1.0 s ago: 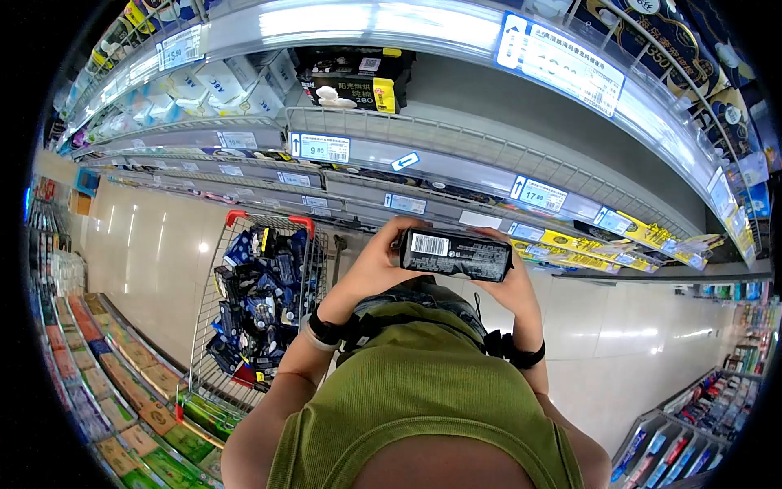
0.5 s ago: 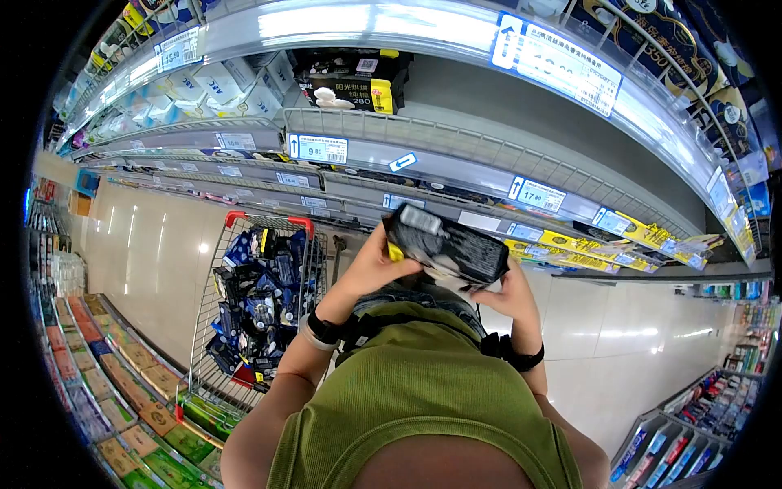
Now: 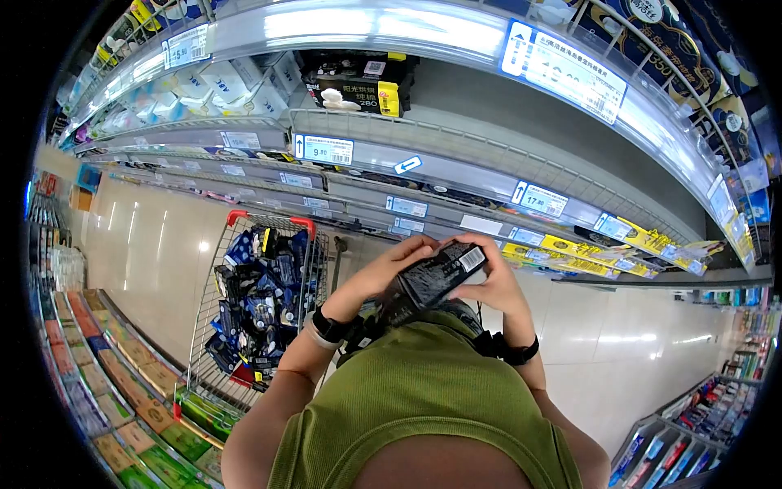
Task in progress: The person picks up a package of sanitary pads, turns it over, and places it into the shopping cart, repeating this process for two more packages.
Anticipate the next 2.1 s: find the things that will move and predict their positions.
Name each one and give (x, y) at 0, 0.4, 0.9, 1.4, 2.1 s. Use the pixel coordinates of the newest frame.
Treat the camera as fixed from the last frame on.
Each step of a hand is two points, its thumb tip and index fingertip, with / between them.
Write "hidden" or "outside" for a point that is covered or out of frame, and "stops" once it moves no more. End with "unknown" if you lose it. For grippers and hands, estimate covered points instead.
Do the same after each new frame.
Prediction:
black sanitary pad package: (435, 279) (463, 250) (458, 255) (456, 254) (458, 245)
left hand: (428, 244)/(441, 246) (436, 279)/(438, 219) (431, 279)/(440, 227) (430, 278)/(439, 225) (425, 270)/(428, 219)
right hand: (450, 299)/(456, 237) (481, 262)/(505, 215) (483, 267)/(498, 224) (480, 266)/(498, 220) (477, 262)/(494, 217)

